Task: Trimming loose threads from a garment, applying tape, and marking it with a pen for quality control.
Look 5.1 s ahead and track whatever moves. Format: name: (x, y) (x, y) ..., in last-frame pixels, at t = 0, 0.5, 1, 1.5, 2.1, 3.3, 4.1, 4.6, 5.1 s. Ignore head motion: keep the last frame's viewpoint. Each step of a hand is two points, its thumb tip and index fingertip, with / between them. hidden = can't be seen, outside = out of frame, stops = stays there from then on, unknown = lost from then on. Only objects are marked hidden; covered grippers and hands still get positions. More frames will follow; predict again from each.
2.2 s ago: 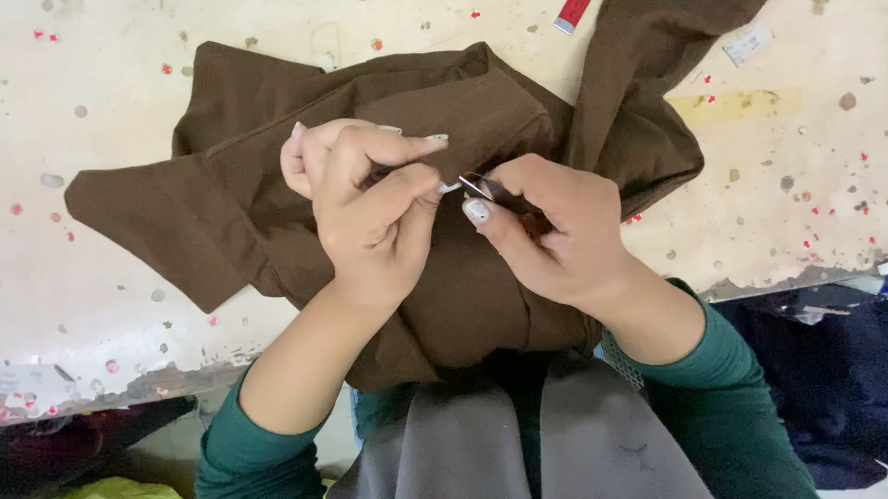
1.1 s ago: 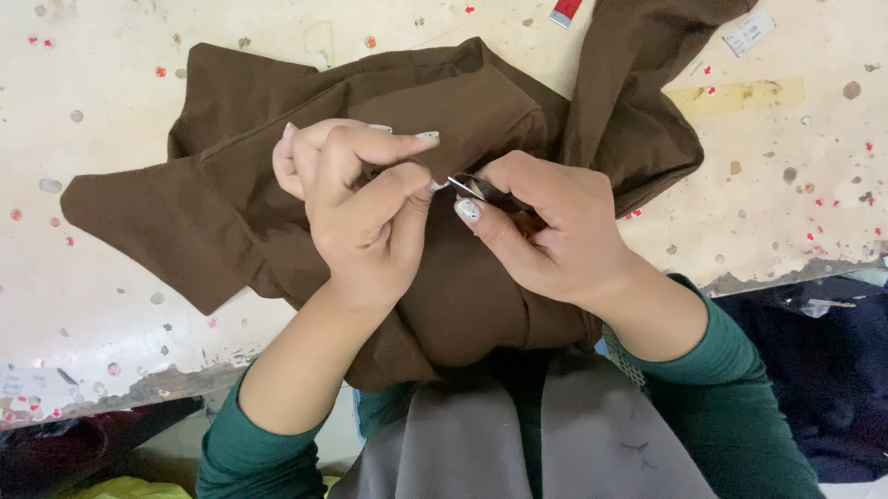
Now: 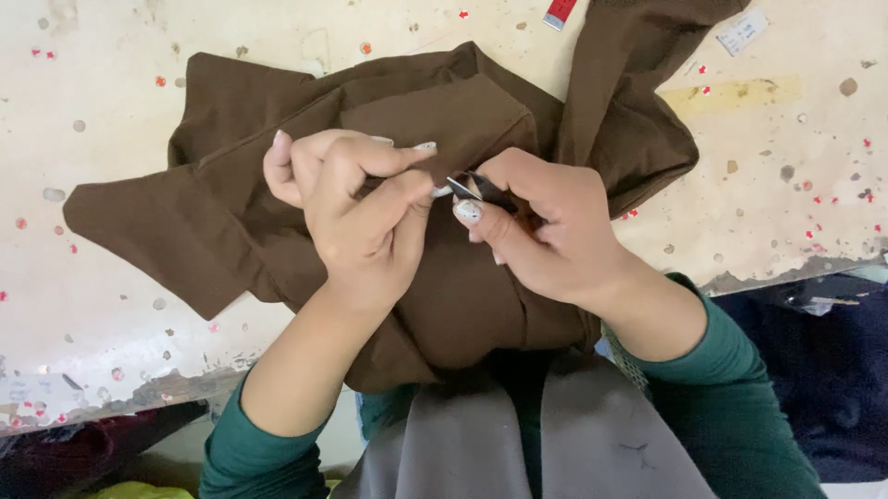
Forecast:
brown shirt: (440, 209) (440, 213) (444, 211) (450, 215) (449, 231) (455, 226) (449, 225) (443, 225) (441, 219)
orange-handled thread snips: (497, 195) (472, 192) (572, 181) (513, 210) (533, 169) (569, 177) (591, 177) (574, 187) (589, 158)
left hand: (401, 160)/(432, 192) (405, 162)/(434, 199) (403, 161)/(436, 194) (416, 159)/(453, 193) (432, 198)/(439, 208) (435, 207)/(411, 236) (410, 195)/(434, 218) (400, 180)/(406, 223) (389, 175)/(415, 144)
right hand: (469, 206)/(479, 225) (482, 201)/(487, 204) (500, 182)/(515, 152) (504, 195)/(491, 186) (464, 186)/(478, 184) (491, 177)/(496, 157) (507, 166)/(518, 155) (491, 180)/(498, 168) (559, 143)/(533, 72)

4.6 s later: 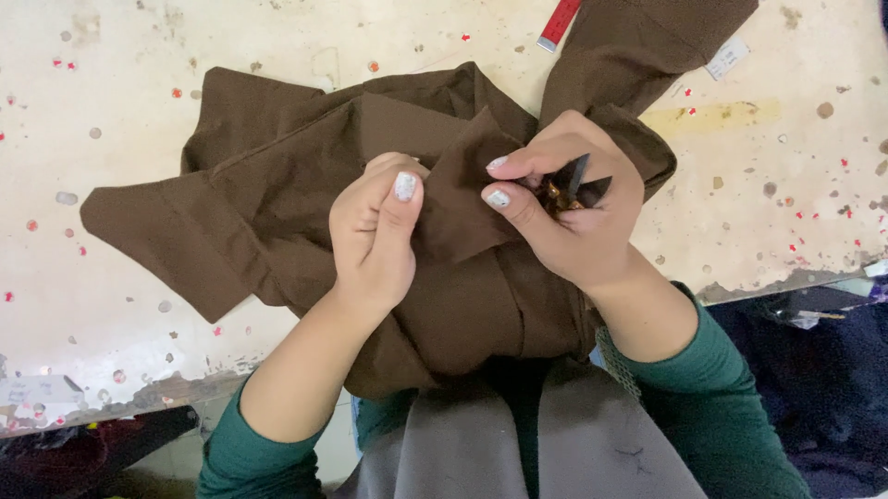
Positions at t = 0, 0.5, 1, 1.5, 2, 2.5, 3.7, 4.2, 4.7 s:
brown shirt: (447, 222) (445, 217) (439, 214) (426, 208) (423, 200) (422, 200) (437, 195) stops
orange-handled thread snips: (569, 189) (582, 160) (570, 172) (571, 182) (567, 167) (523, 183) (493, 205) (491, 204) (479, 205)
left hand: (408, 178)/(411, 220) (397, 174)/(421, 147) (385, 185)/(360, 232) (399, 166)/(389, 215) (371, 176)/(377, 219) (373, 175)/(381, 220) (423, 187)/(403, 204) (423, 192)/(408, 181) (424, 185)/(412, 177)
right hand: (492, 182)/(498, 170) (555, 145)/(531, 82) (484, 177)/(514, 148) (522, 140)/(511, 157) (560, 190)/(537, 165) (520, 175)/(528, 181) (482, 200)/(494, 206) stops

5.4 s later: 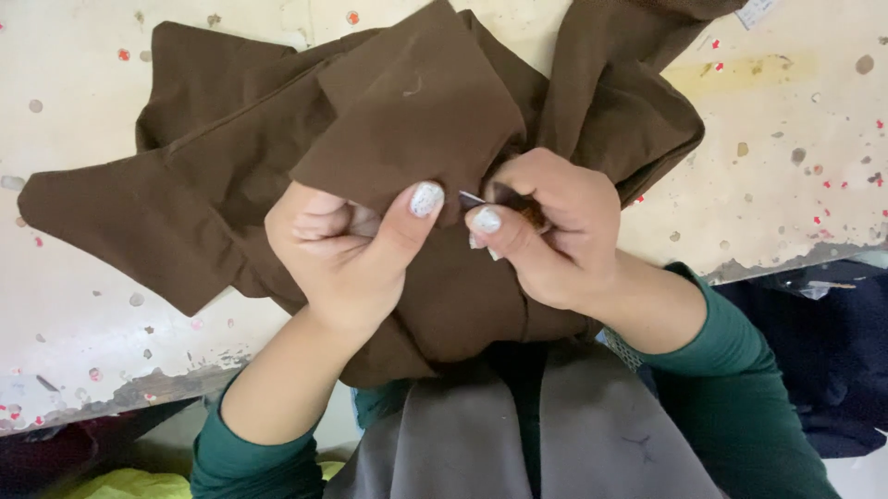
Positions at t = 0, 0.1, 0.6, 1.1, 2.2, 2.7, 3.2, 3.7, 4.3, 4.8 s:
brown shirt: (447, 191) (447, 192) (408, 200) (423, 192) stops
orange-handled thread snips: (513, 204) (524, 195) (521, 184) (512, 202) (499, 199) (551, 191) (499, 200) (502, 199) (498, 200) (583, 183)
left hand: (426, 187)/(391, 228) (423, 182)/(378, 224) (375, 159)/(368, 135) (388, 173)/(362, 145) (383, 176)/(359, 150) (383, 165)/(372, 147) (388, 169)/(371, 152) (395, 173)/(380, 157) (387, 170)/(373, 155) (384, 157)/(374, 145)
right hand: (482, 210)/(490, 229) (526, 189)/(526, 185) (490, 195)/(500, 196) (479, 194)/(494, 196) (471, 199)/(488, 196) (523, 190)/(524, 199) (471, 192)/(487, 203) (475, 190)/(491, 201) (473, 191)/(489, 202) (556, 182)/(541, 210)

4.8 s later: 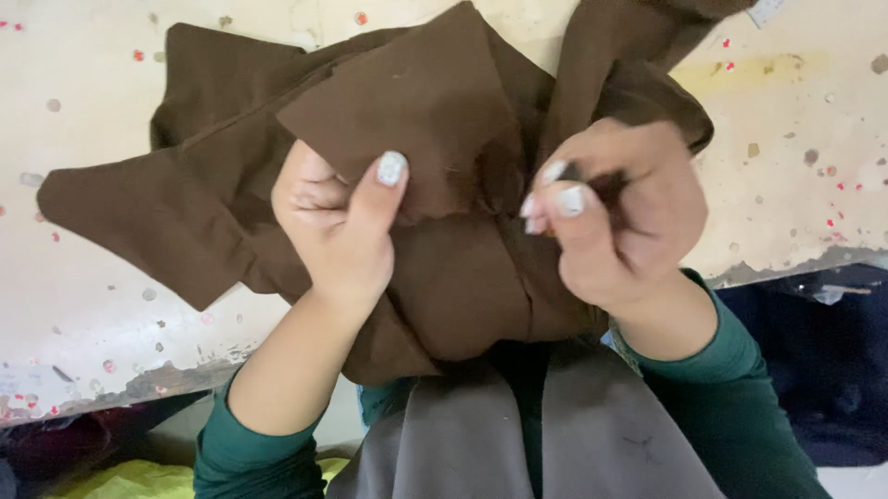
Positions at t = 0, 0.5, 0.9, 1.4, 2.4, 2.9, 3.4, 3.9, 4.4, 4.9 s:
brown shirt: (430, 191) (447, 197) (436, 200) (445, 206) (445, 193) (451, 202) (439, 200) (439, 203) (437, 193) (445, 194)
orange-handled thread snips: (586, 183) (536, 218) (616, 154) (555, 184) (577, 212) (643, 198) (629, 161) (566, 195) (525, 180) (501, 191)
left hand: (389, 156)/(380, 144) (424, 180)/(394, 205) (408, 167)/(399, 159) (436, 184)/(399, 232) (456, 197)/(448, 221) (441, 171)/(434, 195) (411, 183)/(420, 191) (414, 183)/(408, 215) (416, 187)/(436, 200) (428, 178)/(425, 217)
right hand: (558, 182)/(545, 210) (502, 178)/(504, 187) (573, 126)/(580, 121) (481, 168)/(495, 172) (494, 168)/(512, 172) (590, 223)/(595, 206) (583, 176)/(626, 104) (537, 192)/(534, 185) (518, 190)/(512, 185) (494, 187)/(515, 207)

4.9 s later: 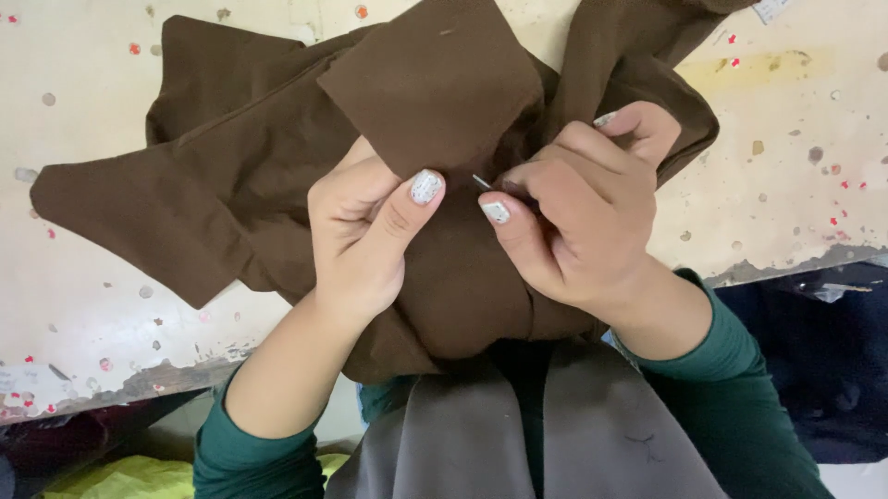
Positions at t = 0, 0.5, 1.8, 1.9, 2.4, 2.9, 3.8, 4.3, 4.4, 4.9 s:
brown shirt: (448, 191) (450, 191) (453, 190) (452, 190) (448, 192) (451, 192) (460, 187) (471, 191) (477, 193) (446, 192)
orange-handled thread snips: (505, 189) (501, 179) (501, 177) (500, 179) (499, 190) (498, 183) (597, 197) (552, 216) (546, 214) (618, 185)
left hand: (430, 175)/(427, 215) (430, 182)/(458, 169) (430, 176)/(452, 197) (429, 179)/(444, 201) (428, 182)/(437, 205) (431, 180)/(448, 198) (435, 170)/(438, 210) (453, 176)/(416, 227) (459, 182)/(434, 226) (406, 166)/(443, 159)
right hand: (498, 184)/(519, 205) (495, 171)/(524, 200) (493, 168)/(525, 203) (492, 170)/(524, 205) (497, 181)/(516, 206) (489, 173)/(526, 203) (499, 185)/(532, 121) (524, 161)/(517, 169) (527, 171)/(527, 171) (548, 156)/(549, 135)

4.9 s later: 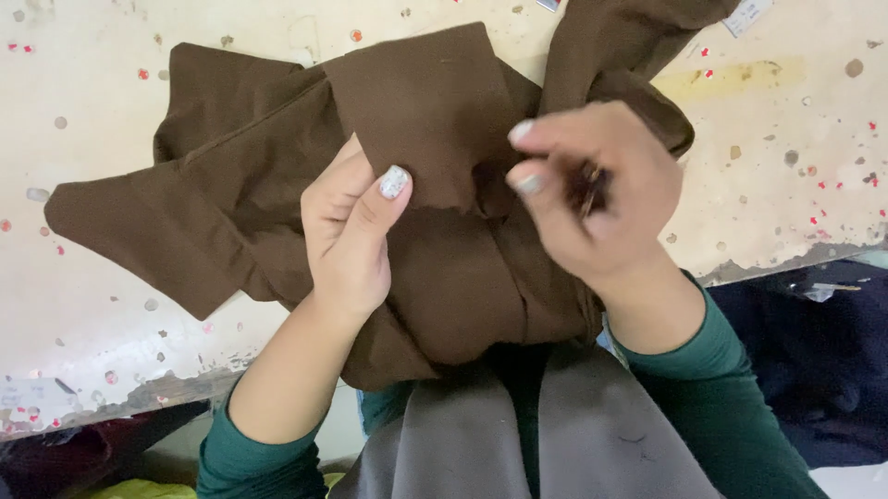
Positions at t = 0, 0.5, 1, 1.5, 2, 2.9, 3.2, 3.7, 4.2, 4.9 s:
brown shirt: (433, 197) (439, 195) (429, 197) (420, 189) (423, 185) (420, 188) (420, 183) (427, 181) (430, 182) (416, 188)
orange-handled thread snips: (590, 187) (550, 232) (702, 102) (558, 179) (568, 207) (577, 189) (525, 205) (481, 187) (480, 181) (594, 117)
left hand: (395, 174)/(429, 167) (416, 185)/(404, 229) (396, 169)/(431, 188) (380, 159)/(403, 208) (387, 169)/(439, 173) (385, 157)/(393, 203) (388, 155)/(397, 202) (404, 164)/(422, 189) (406, 165)/(426, 186) (387, 163)/(393, 212)
right hand: (525, 162)/(526, 144) (491, 180)/(490, 183) (802, 67)/(716, 35) (464, 146)/(472, 130) (483, 148)/(479, 136) (475, 184)/(498, 129) (482, 203)/(495, 216) (464, 197)/(490, 200) (464, 192)/(491, 195) (586, 114)/(557, 92)

